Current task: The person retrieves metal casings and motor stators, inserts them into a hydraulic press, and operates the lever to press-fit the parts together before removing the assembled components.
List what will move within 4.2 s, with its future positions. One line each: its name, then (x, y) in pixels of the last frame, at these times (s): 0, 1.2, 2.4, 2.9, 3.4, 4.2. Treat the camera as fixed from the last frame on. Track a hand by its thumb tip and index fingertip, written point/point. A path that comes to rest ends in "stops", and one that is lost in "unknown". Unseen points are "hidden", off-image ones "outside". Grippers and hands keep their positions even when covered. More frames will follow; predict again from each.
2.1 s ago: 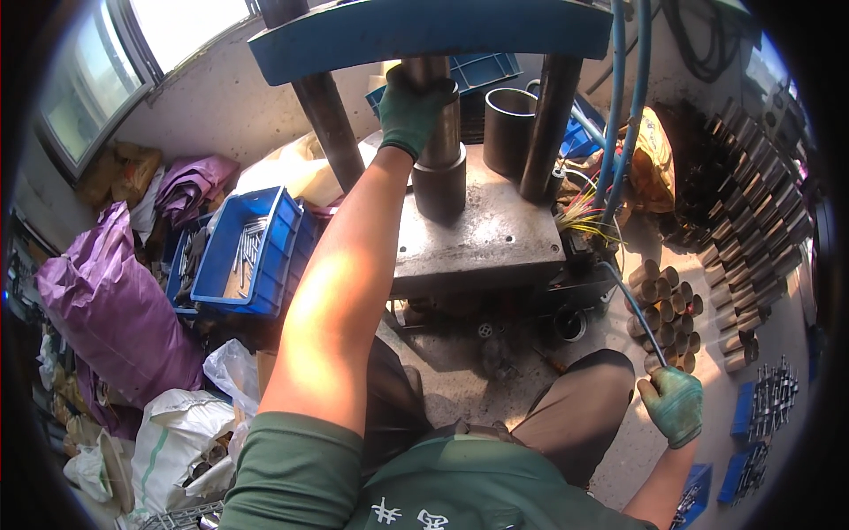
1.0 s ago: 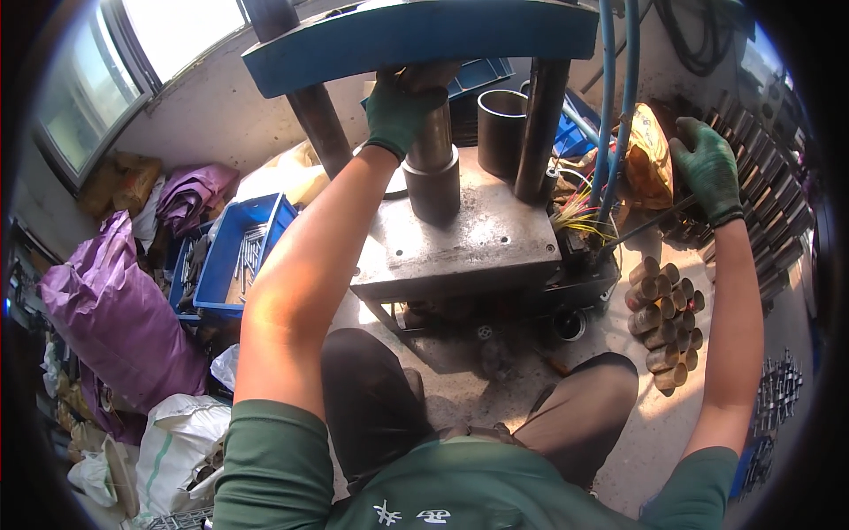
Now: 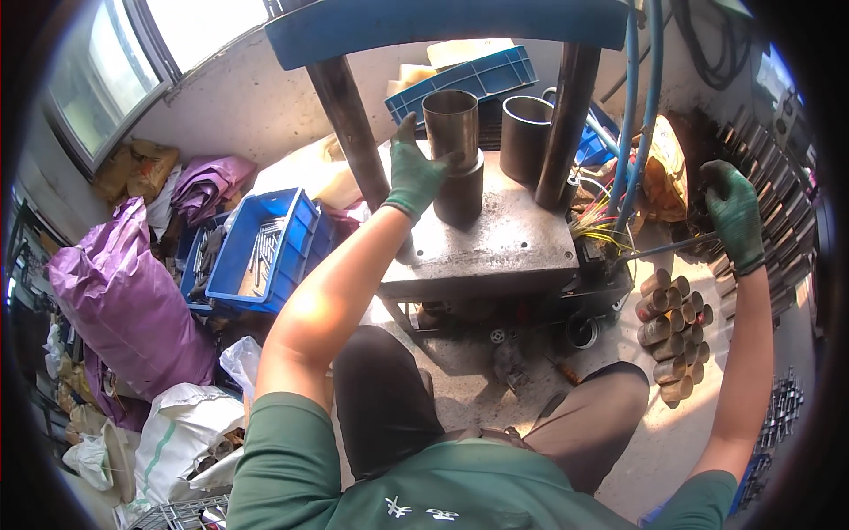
shiny steel motor casing: (452, 130) (443, 226) (527, 261) (611, 333) (632, 415) (651, 349)
left hand: (456, 156)/(413, 118) (436, 207)/(477, 205) (542, 298)/(514, 226) (530, 323)/(543, 291) (495, 368)/(506, 347) (469, 373)/(476, 355)
right hand: (711, 187)/(703, 165) (541, 293)/(544, 281) (566, 272)/(558, 259) (636, 332)/(630, 323) (633, 419)/(630, 421) (651, 354)/(650, 351)

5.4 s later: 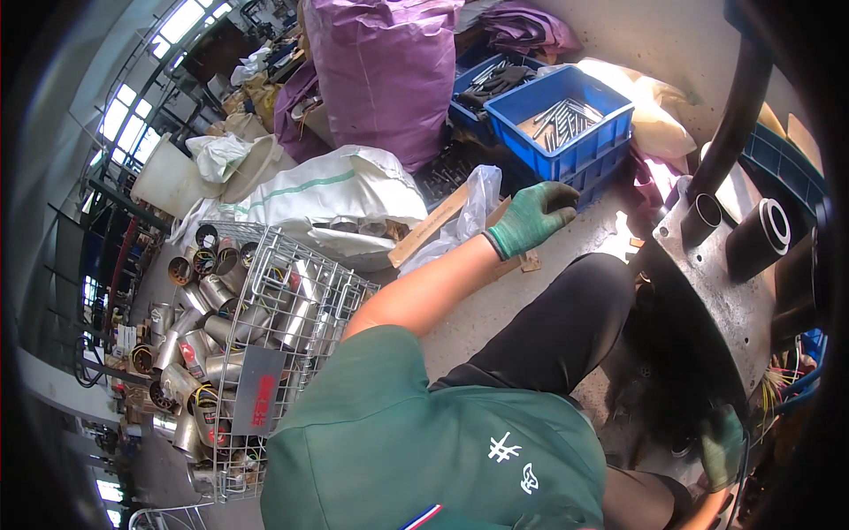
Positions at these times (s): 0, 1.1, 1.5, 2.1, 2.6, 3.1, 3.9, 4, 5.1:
narrow thick-walled steel sleeve: (773, 225) (770, 214) hidden hidden hidden (748, 381) (767, 367) (767, 362) (776, 334)
wide dark steel support cylinder: (755, 242) (751, 235) (756, 279) (752, 319) (751, 315) (752, 299) (770, 266) (768, 261) (761, 248)
copper-wound stator with wires: hidden hidden hidden (745, 262) (724, 261) (700, 260) (700, 260) (700, 260) (731, 294)
left hand: (573, 215)/(575, 196) (736, 254)/(729, 237) (735, 234)/(729, 225) (735, 276)/(750, 248) (703, 289)/(709, 283) (745, 364)/(775, 341) (771, 257)/(776, 248) (769, 250)/(772, 242) (732, 268)/(725, 284)
right hand: (705, 427)/(709, 419) (755, 232)/(767, 204) (778, 294)/(798, 286) (768, 348)/(782, 330) (772, 334)/(783, 331) (763, 382)/(762, 363) (771, 382)/(788, 373) (772, 375)/(790, 365) (755, 367)/(754, 359)

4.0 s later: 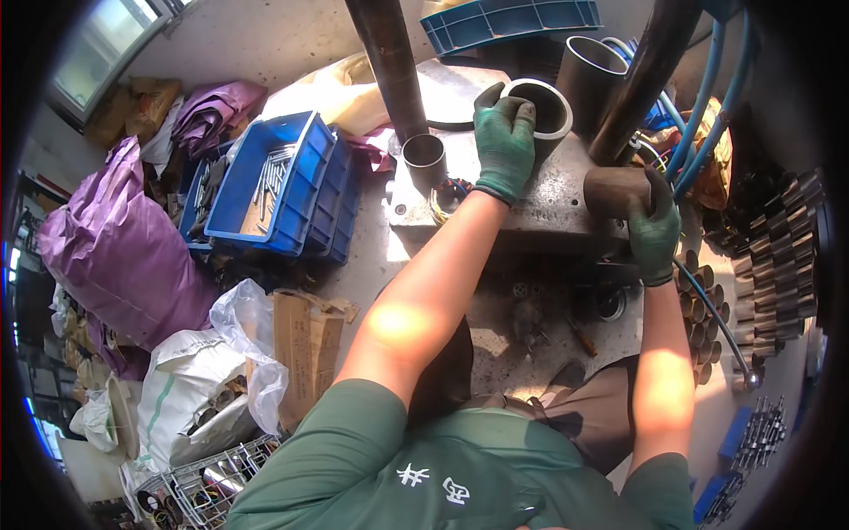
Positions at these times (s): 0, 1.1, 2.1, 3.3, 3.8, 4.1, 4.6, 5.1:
narrow thick-walled steel sleeve: (618, 193) (600, 163) stops
wide dark steel support cylinder: (535, 119) (514, 114) stops
copper-wound stator with wires: (450, 200) (510, 198) hidden (571, 497) hidden hidden hidden hidden
left hand: (525, 112)/(524, 101) (491, 175)/(498, 193) (509, 184)/(502, 175) (510, 277)/(517, 269) (361, 249)/(357, 230) (281, 365)/(276, 354) (180, 469)/(172, 463) outside
right hand: (635, 197)/(647, 171) (606, 217)/(599, 210) (666, 379)/(669, 372) (570, 500)/(576, 502) (638, 440)/(642, 434) (605, 320)/(606, 310) (505, 287)/(497, 274) (512, 279)/(501, 267)

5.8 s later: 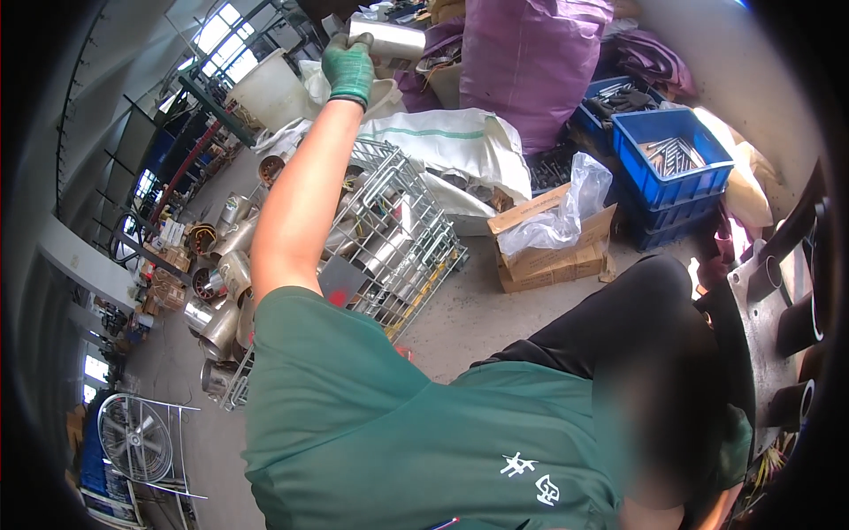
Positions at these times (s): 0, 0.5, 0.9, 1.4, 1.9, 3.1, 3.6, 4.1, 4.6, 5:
steel motor casing with red label and stator: (387, 42) (780, 377) (754, 441) (746, 438) (754, 432) (754, 431) (755, 436) (754, 431) stops
left hand: (371, 37)/(366, 40) (790, 322)/(786, 334) (757, 406)/(752, 436) (762, 396)/(758, 405) (744, 426)/(770, 421) (753, 424)/(776, 401) (770, 392)/(769, 393) (758, 420)/(776, 403) (781, 382)/(775, 393) (772, 405)/(776, 399)
right hand: (720, 429)/(727, 410) (749, 411)/(785, 396) (748, 431)/(774, 440) (727, 432)/(768, 438) (729, 430)/(775, 428) (727, 430)/(774, 430) (731, 432)/(776, 436) (728, 429)/(773, 427) stops

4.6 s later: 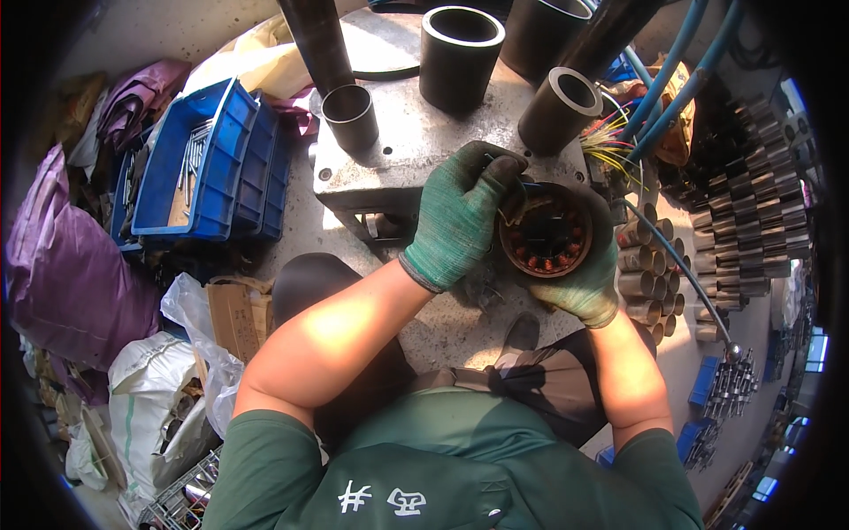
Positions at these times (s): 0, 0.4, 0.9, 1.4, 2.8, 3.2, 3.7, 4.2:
narrow thick-walled steel sleeve: (560, 111) (560, 111) (560, 111) (560, 111) (560, 111) (560, 111) (538, 106) (539, 105)
steel motor casing with red label and stator: (545, 231) (547, 232) (537, 237) (523, 247) (541, 189) (553, 114) (511, 1) (487, 2)
left hand: (513, 159)/(521, 166) (538, 194)/(532, 166) (530, 218)/(543, 179) (521, 214)/(526, 188) (556, 225)/(532, 156) (491, 111)/(511, 100) (515, 100)/(526, 103) (541, 130)/(544, 128)
right hand: (516, 276)/(570, 190) (515, 273)/(568, 189) (510, 280)/(557, 193) (502, 291)/(539, 199) (545, 229)/(590, 150) (598, 143)/(613, 85) outside outside

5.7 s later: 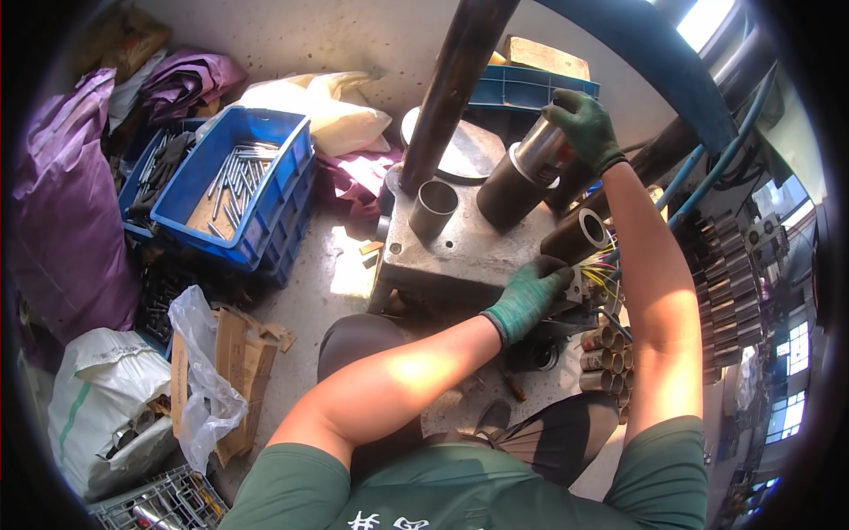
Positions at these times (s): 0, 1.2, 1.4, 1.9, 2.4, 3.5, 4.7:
press lever with ball knob: (617, 326) (654, 358) (664, 360) (704, 329) (700, 325) (694, 346) (640, 364)
short thin-walled steel tube: (432, 211) (432, 211) (432, 211) (432, 211) (432, 211) (432, 211) (595, 58)
narrow thick-walled steel sleeve: (574, 237) (571, 232) (563, 247) (554, 243) (558, 67) (554, 81) (554, 97)
left hand: (569, 272)/(568, 268) (573, 256)/(558, 207) (570, 269)/(562, 233) (559, 269)/(553, 216) (580, 95)/(553, 51) (559, 113)/(521, 69) (592, 87)/(558, 51)
right hand: (545, 108)/(556, 92) (668, 393)/(668, 384) (675, 379)/(680, 369) (715, 263)/(716, 262) (710, 262)/(709, 257) (702, 323)/(705, 311) (628, 423)/(628, 419)

